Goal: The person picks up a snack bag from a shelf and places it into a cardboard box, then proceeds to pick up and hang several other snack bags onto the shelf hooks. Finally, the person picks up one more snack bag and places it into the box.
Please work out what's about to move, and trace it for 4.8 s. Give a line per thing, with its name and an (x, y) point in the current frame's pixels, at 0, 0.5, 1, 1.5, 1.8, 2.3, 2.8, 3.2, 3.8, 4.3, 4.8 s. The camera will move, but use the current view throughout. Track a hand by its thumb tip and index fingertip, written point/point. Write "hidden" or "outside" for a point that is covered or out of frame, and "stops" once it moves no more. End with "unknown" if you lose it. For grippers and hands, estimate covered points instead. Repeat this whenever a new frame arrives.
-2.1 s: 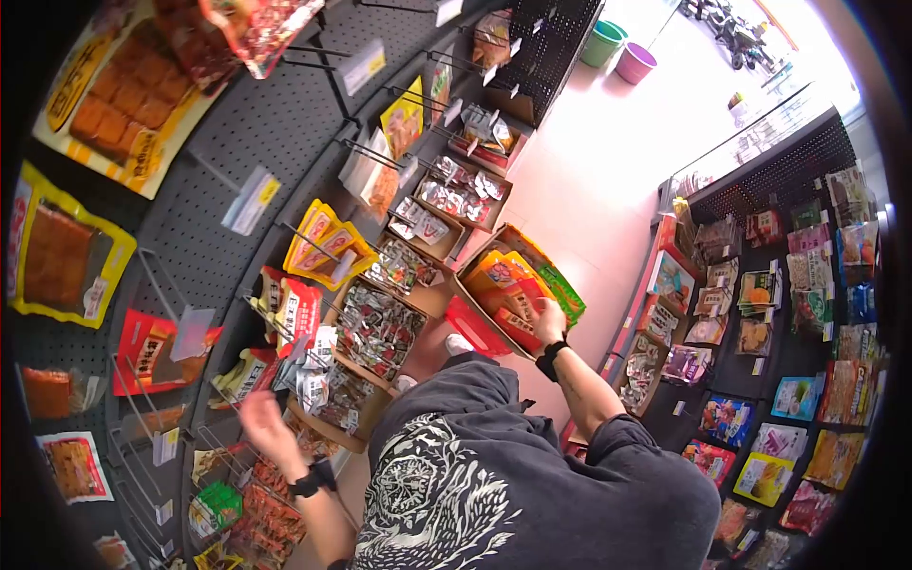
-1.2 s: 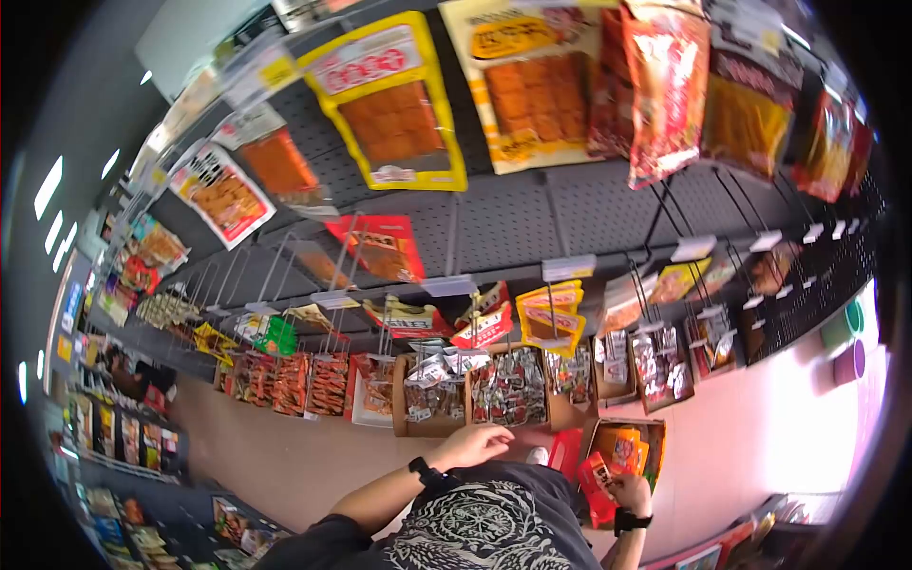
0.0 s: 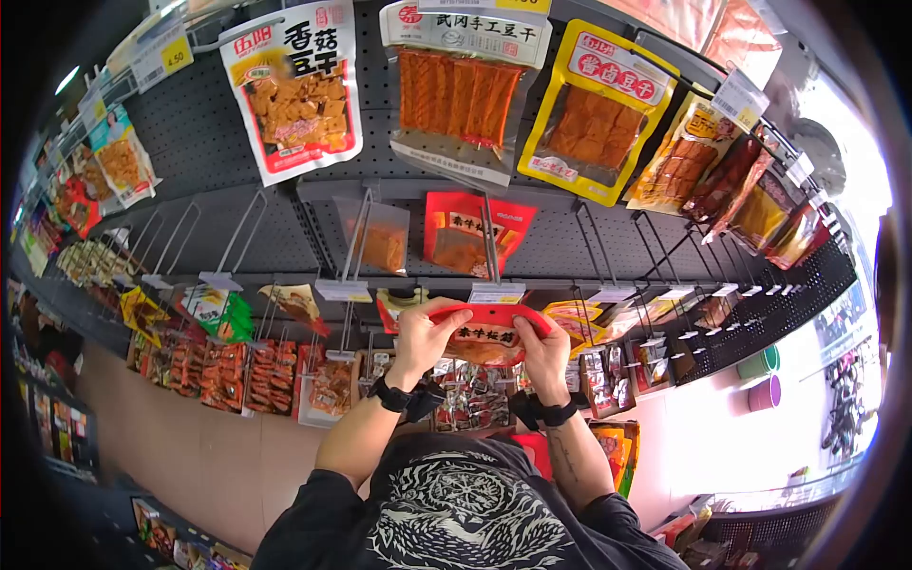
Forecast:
red snack bag: (486, 335) (488, 315) (487, 312) (481, 288) (477, 247) (476, 240) stops
red snack bag: hidden hidden hidden hidden hidden (597, 472) (589, 473) (612, 445) (482, 341) (487, 313) (492, 301)
left hand: (468, 315)/(464, 310) (467, 284)/(465, 280) (467, 289)/(462, 287) (463, 259)/(457, 256) (460, 214)/(457, 211) (468, 320)/(457, 308) (557, 426)/(554, 421) (611, 439)/(619, 395) (474, 326)/(464, 322) (476, 285)/(474, 279) (482, 273)/(477, 270)
right hand: (517, 319)/(515, 315) (520, 291)/(516, 286) (516, 286)/(516, 284) (513, 256)/(514, 258) (525, 304)/(530, 293) (600, 483)/(603, 482) (590, 478)/(589, 476) (633, 448)/(633, 442) (511, 330)/(520, 318) (521, 284)/(528, 279) (520, 268)/(530, 265)

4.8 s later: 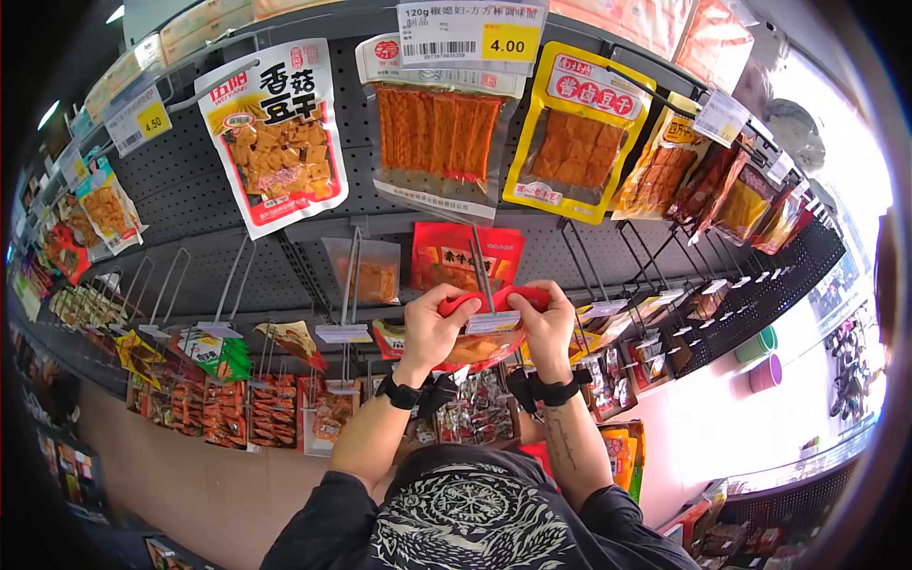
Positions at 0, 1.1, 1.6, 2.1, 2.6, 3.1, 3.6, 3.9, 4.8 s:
red snack bag: (487, 328) (478, 270) stops
orange snack bag: (618, 459) (618, 459) (614, 454) (643, 441) (608, 414) (582, 355) (587, 327) (590, 325) (584, 314)
left hand: (475, 303)/(470, 301) (440, 236)/(431, 233) (507, 407)/(504, 405) (588, 435)/(584, 426) (591, 404)/(590, 386) (569, 337)/(560, 330) (571, 303)/(565, 300) (579, 298)/(571, 296) (569, 286)/(560, 284)
right hand: (512, 295)/(521, 290) (527, 416)/(525, 407) (621, 476)/(633, 468) (634, 454)/(636, 452) (629, 399)/(629, 385) (601, 344)/(599, 332) (609, 309)/(605, 302) (610, 305)/(605, 298) (605, 294)/(603, 287)

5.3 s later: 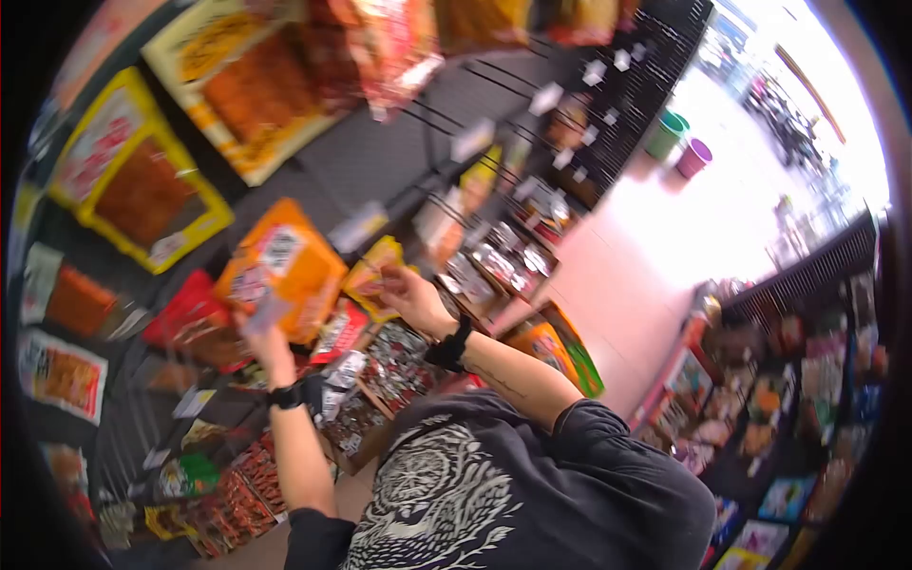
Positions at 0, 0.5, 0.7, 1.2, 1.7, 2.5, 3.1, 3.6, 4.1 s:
orange snack bag: (282, 271) (293, 273) (284, 266) (265, 263) stops
orange snack bag: (544, 351) (541, 354) (536, 354) (520, 331) (444, 343) (304, 357) (302, 326) (270, 271) (291, 282)
left hand: (269, 305)/(253, 295) (302, 303)/(286, 284) (284, 278)/(271, 264) outside unknown
right hand: (390, 293)/(391, 281) (563, 368)/(572, 357) (553, 366)/(559, 363) (542, 356)/(544, 355) unknown

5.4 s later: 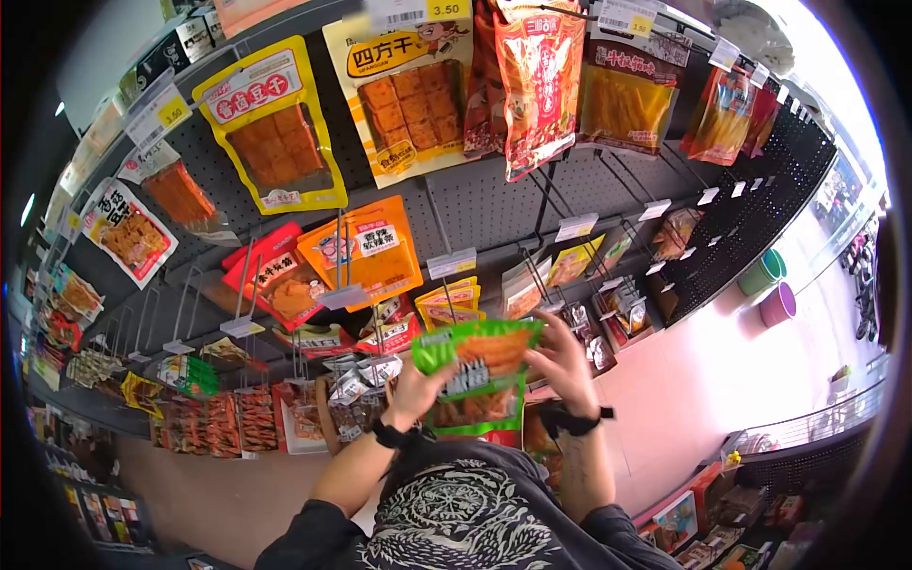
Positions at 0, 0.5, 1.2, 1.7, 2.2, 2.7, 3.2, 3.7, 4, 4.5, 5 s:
green snack bag: (476, 375) (450, 321) (525, 368) (572, 465) stops
clear yellow-green snack pouch: (559, 420) (559, 420) (559, 420) (559, 420) (549, 425) (510, 414) (446, 296) (456, 298) stops
left hand: (461, 363)/(462, 348) (427, 304)/(424, 292) (492, 348)/(494, 336) (464, 429)/(467, 421) (455, 435)/(455, 428) (471, 394)/(472, 383) (421, 281)/(422, 279) (416, 262)/(422, 259) (424, 261)/(426, 262) (421, 267)/(424, 262) (426, 273)/(426, 273)
right hand: (527, 348)/(529, 324) (486, 285)/(484, 274) (563, 361)/(563, 355) (583, 486)/(596, 477) (558, 426)/(559, 428) (521, 409)/(520, 392) (482, 272)/(488, 267) (475, 255)/(482, 249) (480, 251)/(487, 245) (480, 256)/(485, 247) (489, 265)/(496, 259)

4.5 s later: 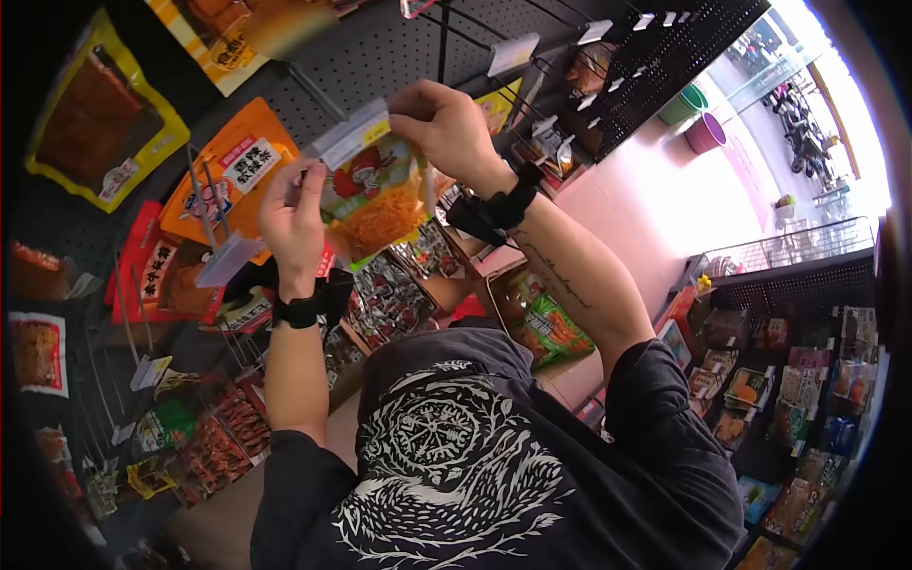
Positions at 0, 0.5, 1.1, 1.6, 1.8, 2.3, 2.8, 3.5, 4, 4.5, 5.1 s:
clear yellow-green snack pouch: (370, 192) (378, 187) (377, 189) (376, 189) (376, 190) (326, 110) (326, 126) stops
clear yellow-green snack pouch: hidden hidden hidden hidden hidden hidden (552, 262) (556, 263) (629, 263) (550, 258) (389, 193)
left hand: (315, 170)/(317, 163) (324, 176)/(325, 175) (322, 177)/(322, 178) (317, 174)/(318, 172) (316, 168)/(317, 165) (269, 110)/(268, 111) (384, 293)/(381, 288) (484, 358)/(480, 352) (590, 304)/(588, 266) (525, 266)/(521, 257) (343, 176)/(335, 163)
right hand: (391, 126)/(394, 112) (408, 131)/(414, 120) (397, 126)/(398, 113) (402, 125)/(398, 110) (393, 121)/(394, 105) (336, 73)/(347, 65) (588, 266)/(589, 265) (560, 255)/(562, 261) (632, 286)/(625, 278) (580, 239)/(588, 183) (404, 145)/(399, 141)

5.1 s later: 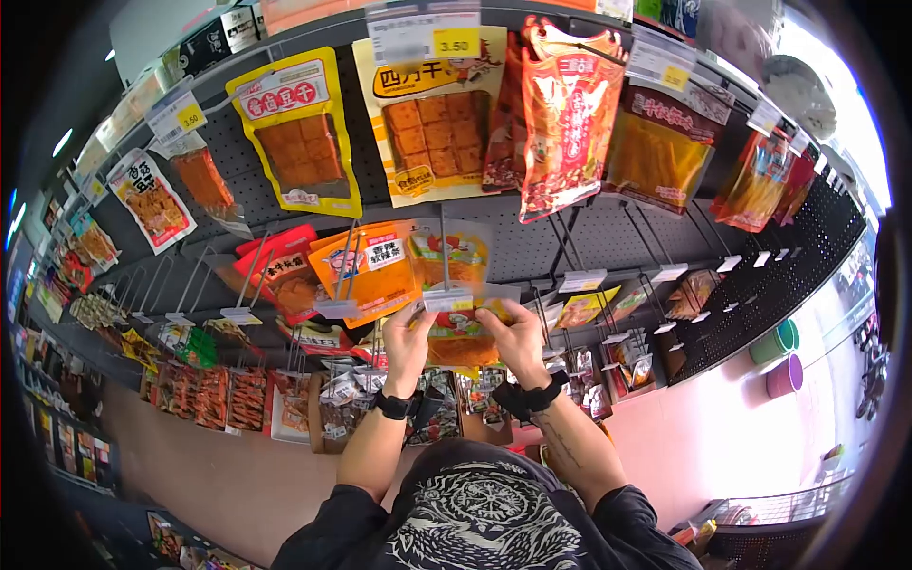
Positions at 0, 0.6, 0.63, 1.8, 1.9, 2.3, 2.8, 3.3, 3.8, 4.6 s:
clear yellow-green snack pouch: (459, 333) (457, 326) (458, 326) (460, 335) (458, 335) (460, 330) (457, 267) (445, 270) stops
left hand: (434, 307)/(435, 296) (429, 300)/(431, 291) (428, 300)/(430, 293) (435, 305)/(431, 300) (434, 306)/(429, 302) (432, 291)/(430, 287) (429, 243)/(424, 241) (480, 408)/(478, 404) (578, 417)/(577, 413) (588, 445)/(583, 442)
right hand: (481, 310)/(482, 305) (483, 300)/(482, 309) (482, 300)/(481, 310) (478, 311)/(476, 304) (472, 311)/(473, 305) (479, 297)/(476, 292) (474, 260)/(480, 252) (588, 483)/(597, 481) (658, 461)/(659, 464) (665, 429)/(656, 437)

